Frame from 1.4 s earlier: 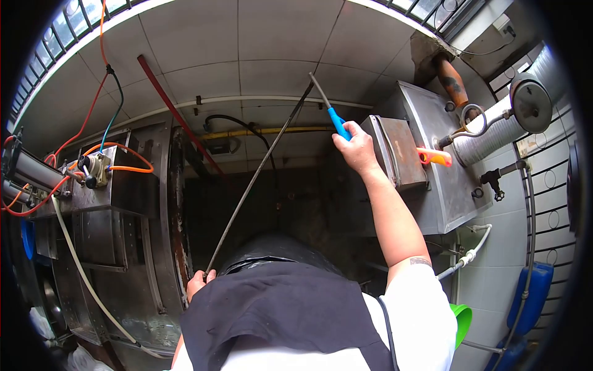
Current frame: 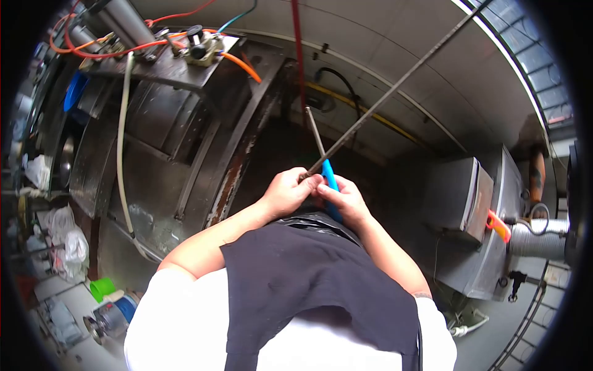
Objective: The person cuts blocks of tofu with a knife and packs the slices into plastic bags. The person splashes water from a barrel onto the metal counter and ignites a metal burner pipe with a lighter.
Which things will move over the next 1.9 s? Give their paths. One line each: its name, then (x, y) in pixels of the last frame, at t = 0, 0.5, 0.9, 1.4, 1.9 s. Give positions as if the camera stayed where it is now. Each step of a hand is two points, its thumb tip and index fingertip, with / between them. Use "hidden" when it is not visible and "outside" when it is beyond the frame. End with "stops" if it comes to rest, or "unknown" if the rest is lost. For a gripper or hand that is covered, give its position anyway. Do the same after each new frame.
long metal burner pipe: (397, 86) (391, 87) (390, 87) (337, 140) (343, 132)
blue long-neck lighter: (326, 165) (320, 166) (323, 162) (414, 129) (450, 119)
left hand: (318, 176)/(316, 182) (313, 177)/(310, 184) (310, 175)/(304, 183) (259, 204)/(248, 213) (258, 207)/(248, 214)
right hand: (320, 185)/(317, 185) (314, 185)/(311, 185) (314, 188)/(313, 181) (410, 150)/(419, 138) (445, 141)/(453, 137)

